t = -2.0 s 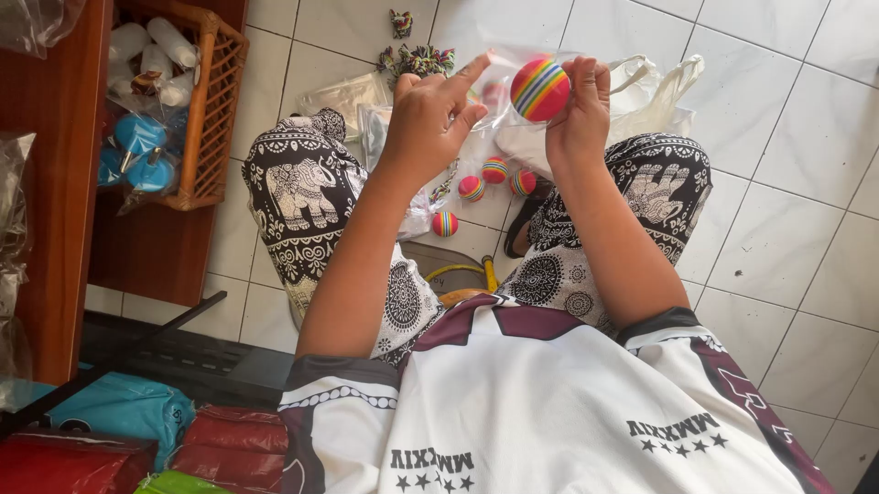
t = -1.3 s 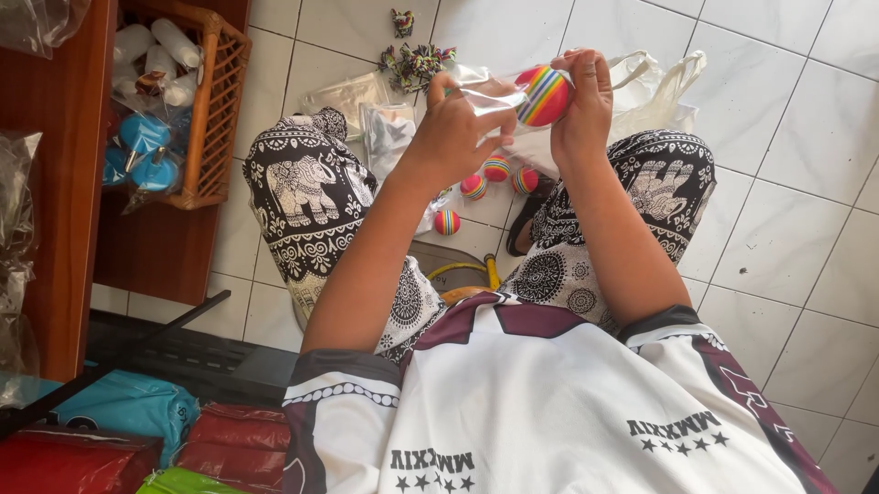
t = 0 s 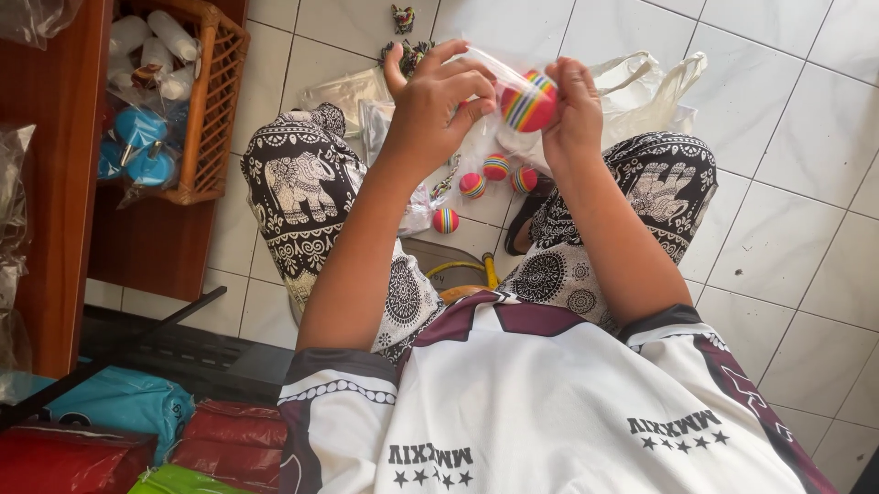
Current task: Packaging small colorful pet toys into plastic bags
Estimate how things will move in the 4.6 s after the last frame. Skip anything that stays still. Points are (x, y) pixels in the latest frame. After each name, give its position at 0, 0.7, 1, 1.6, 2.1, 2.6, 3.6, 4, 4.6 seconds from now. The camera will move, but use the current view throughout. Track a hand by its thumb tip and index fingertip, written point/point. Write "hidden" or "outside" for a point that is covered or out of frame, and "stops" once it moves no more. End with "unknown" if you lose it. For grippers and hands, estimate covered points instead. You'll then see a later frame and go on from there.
red rainbow-striped ball: (529, 102) (502, 117) (505, 114) (498, 108) (498, 108) (502, 67) (517, 58) stops
clear plastic bag: (504, 89) (502, 85) (507, 82) (501, 89) (502, 89) (507, 68) (520, 65) stops
left hand: (500, 106)/(488, 109) (480, 79)/(459, 82) (499, 96)/(479, 94) (471, 80)/(465, 82) (475, 79)/(466, 79) (413, 65)/(394, 44) (426, 118)/(411, 86) (418, 130)/(403, 99) (433, 133)/(419, 106)
right hand: (576, 64)/(563, 62) (535, 73)/(532, 79) (546, 76)/(543, 82) (547, 77)/(551, 74) (544, 68)/(555, 36) (543, 50)/(550, 50) (483, 109)/(507, 119) (533, 120)/(506, 118) (468, 129)/(497, 120)

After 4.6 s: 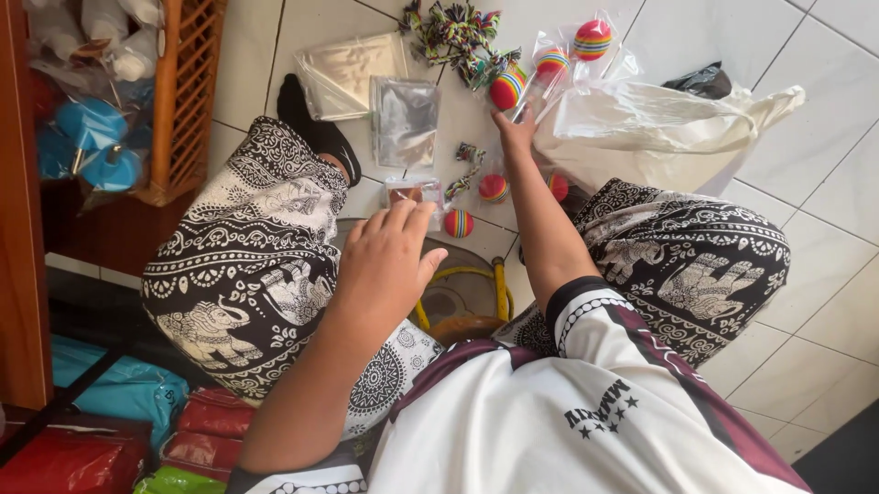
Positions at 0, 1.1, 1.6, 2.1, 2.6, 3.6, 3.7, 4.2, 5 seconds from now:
red rainbow-striped ball: (507, 89) (392, 145) (356, 167) stops
red rainbow-striped ball: (457, 222) (457, 222) (457, 222) (457, 222) (457, 222) (457, 222) (444, 223) (450, 202) (515, 238)
bagged rainbow-striped ball: hidden hidden (523, 168) (527, 168) (501, 160) stops
left hand: (443, 254)/(430, 205) (440, 257)/(432, 211) (432, 263)/(427, 219) (427, 267)/(422, 224) (428, 268)/(424, 225) (410, 251)/(399, 211) (408, 246)/(396, 207) (408, 202)/(406, 187) (390, 133)/(356, 105)
right hand: (488, 109)/(525, 96) (499, 168)/(499, 163) (529, 179)/(530, 173) (564, 175)/(556, 171) (557, 167)/(569, 144) (451, 226)/(443, 219) (443, 234)/(437, 216) (438, 211)/(445, 191) (490, 248)/(508, 209)

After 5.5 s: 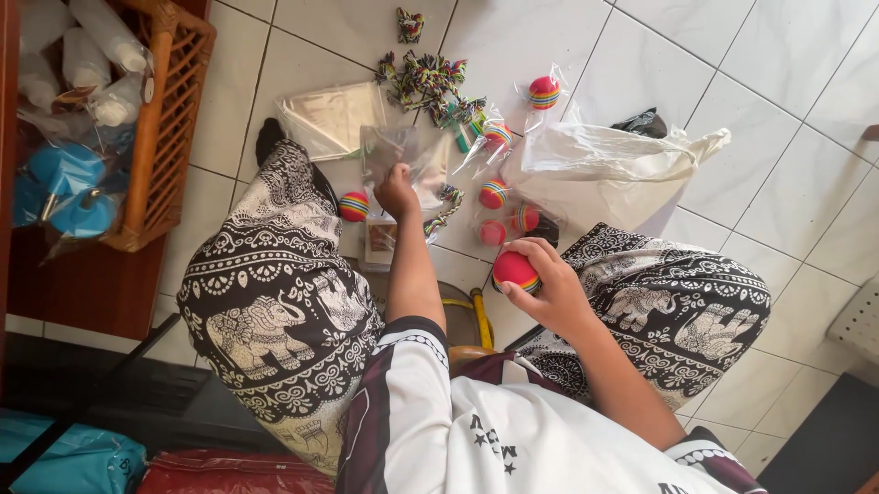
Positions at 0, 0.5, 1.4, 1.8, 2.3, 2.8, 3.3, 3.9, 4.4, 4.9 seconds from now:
red rainbow-striped ball: (518, 272) (545, 316) (558, 364) (575, 415) (579, 413) (642, 409) (632, 381) (620, 375) (644, 421) outside
clear plastic bag: (394, 158) (399, 160) (410, 160) (421, 162) (470, 133) (538, 217) (546, 217) (539, 207) (537, 214) (581, 291)
clear plastic bag: hidden hidden hidden hidden (466, 130) (521, 224) (432, 173) (422, 163) (475, 175) (471, 344)
left hand: (408, 167)/(408, 169) (404, 164)/(401, 161) (402, 162)/(401, 164) (407, 164)/(408, 161) (427, 133)/(428, 109) (502, 206)/(515, 189) (403, 179)/(404, 175) (415, 189)/(415, 187) (455, 178)/(459, 176) (565, 326)/(567, 319)
right hand: (500, 285)/(508, 250) (512, 286)/(519, 252) (515, 283)/(524, 250) (512, 287)/(518, 254) (527, 254)/(515, 246) (597, 230)/(577, 216) (589, 217)/(574, 210) (580, 220)/(566, 212) (563, 251)/(565, 228) (622, 266)/(590, 259)

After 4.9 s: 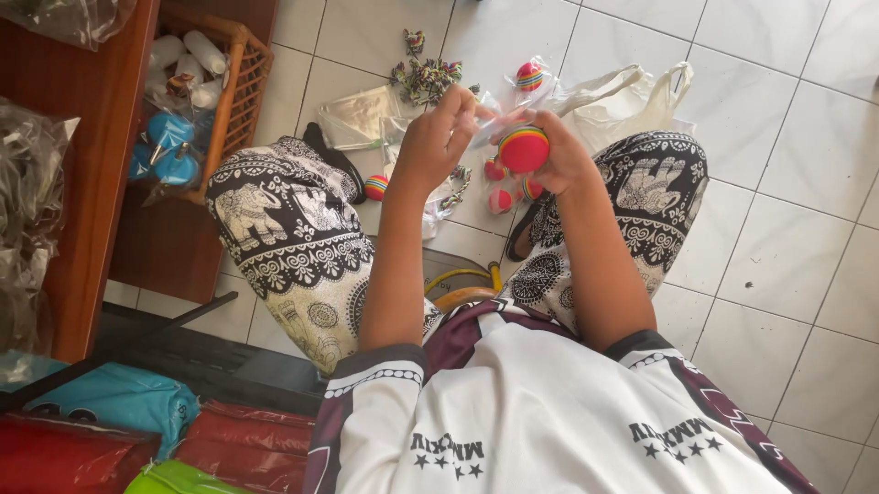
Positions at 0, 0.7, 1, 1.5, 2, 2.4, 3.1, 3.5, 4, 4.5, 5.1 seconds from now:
red rainbow-striped ball: (523, 148) (531, 149) (568, 87) (545, 97) (541, 101) (538, 102) (516, 122) (504, 137) (489, 155) (485, 154) hidden
clear plastic bag: (492, 121) (490, 115) (507, 124) (496, 159) (497, 169) (503, 169) (500, 170) (497, 168) (481, 167) (467, 165) (430, 139)
left hand: (466, 121)/(465, 113) (464, 100)/(472, 86) (472, 114)/(481, 106) (493, 134)/(490, 133) (499, 129)/(494, 127) (502, 124)/(499, 114) (503, 125)/(493, 123) (498, 124)/(495, 120) (509, 122)/(505, 116) (510, 118)/(508, 115) (525, 145)/(529, 136)
right hand: (532, 113)/(512, 121) (543, 110)/(523, 104) (594, 82)/(583, 44) (577, 81)/(527, 71) (568, 86)/(530, 67) (572, 75)/(520, 76) (534, 109)/(504, 91) (528, 120)/(495, 95) (512, 132)/(485, 126) (513, 138)/(505, 132) (507, 156)/(500, 127)

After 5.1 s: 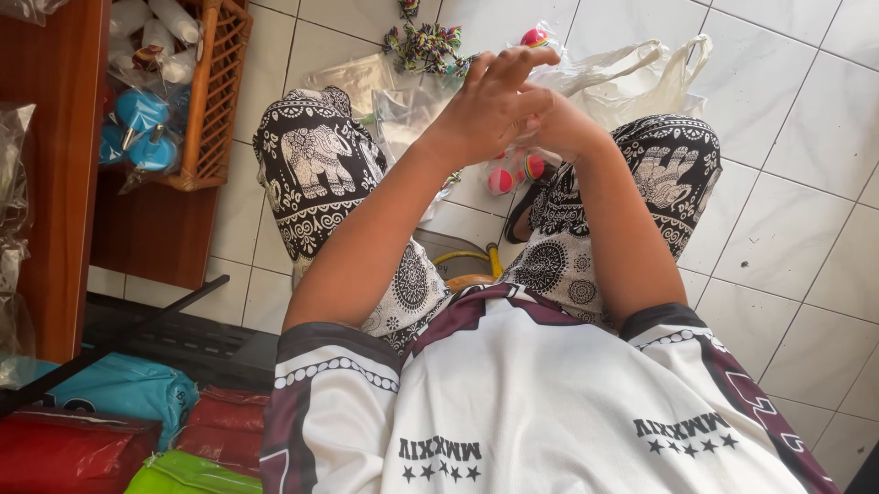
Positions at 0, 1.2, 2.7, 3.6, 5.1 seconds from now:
red rainbow-striped ball: hidden (495, 123) (516, 91) stops
clear plastic bag: (431, 113) (515, 102) (502, 85) (516, 56) (515, 71)
left hand: (534, 119)/(538, 110) (523, 68)/(513, 66) (488, 117)/(486, 121) (496, 90)/(452, 25) (492, 89)/(488, 92)
right hand: (513, 132)/(507, 99) (588, 50)/(587, 21) (527, 79)/(535, 76) (555, 47)/(555, 49) (573, 49)/(563, 56)

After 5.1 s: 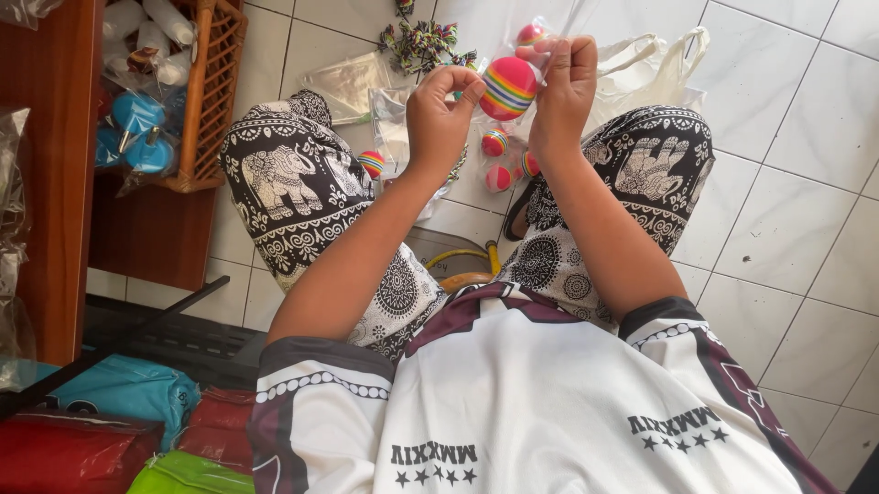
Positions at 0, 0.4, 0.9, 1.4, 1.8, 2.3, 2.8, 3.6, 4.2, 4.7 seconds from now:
red rainbow-striped ball: (507, 88) (508, 83) (515, 79) (502, 105) (485, 133) (450, 137) (445, 157) (441, 154) stops
clear plastic bag: (505, 69) (508, 68) (515, 71) (492, 100) (482, 128) (451, 137) (444, 153) (441, 155) stops
clear plastic bag: (393, 117) (393, 117) (393, 117) (393, 117) (393, 117) (393, 117) (393, 117) (411, 111) (430, 79) (412, 70)
left hand: (483, 87)/(479, 90) (479, 76)/(477, 79) (480, 81)/(471, 83) (426, 85)/(418, 71) (411, 80)/(402, 66) (381, 101)/(366, 84) (390, 116)/(375, 93) (390, 117)/(376, 96) (431, 62)/(384, 34) (410, 25)/(385, 3)
right hand: (563, 46)/(554, 53) (568, 43)/(562, 51) (583, 46)/(573, 54) (549, 86)/(546, 86) (517, 136)/(522, 134) (453, 162)/(469, 155) (419, 184)/(413, 168) (425, 160)/(436, 153) (479, 92)/(467, 63) (477, 89)/(476, 81)

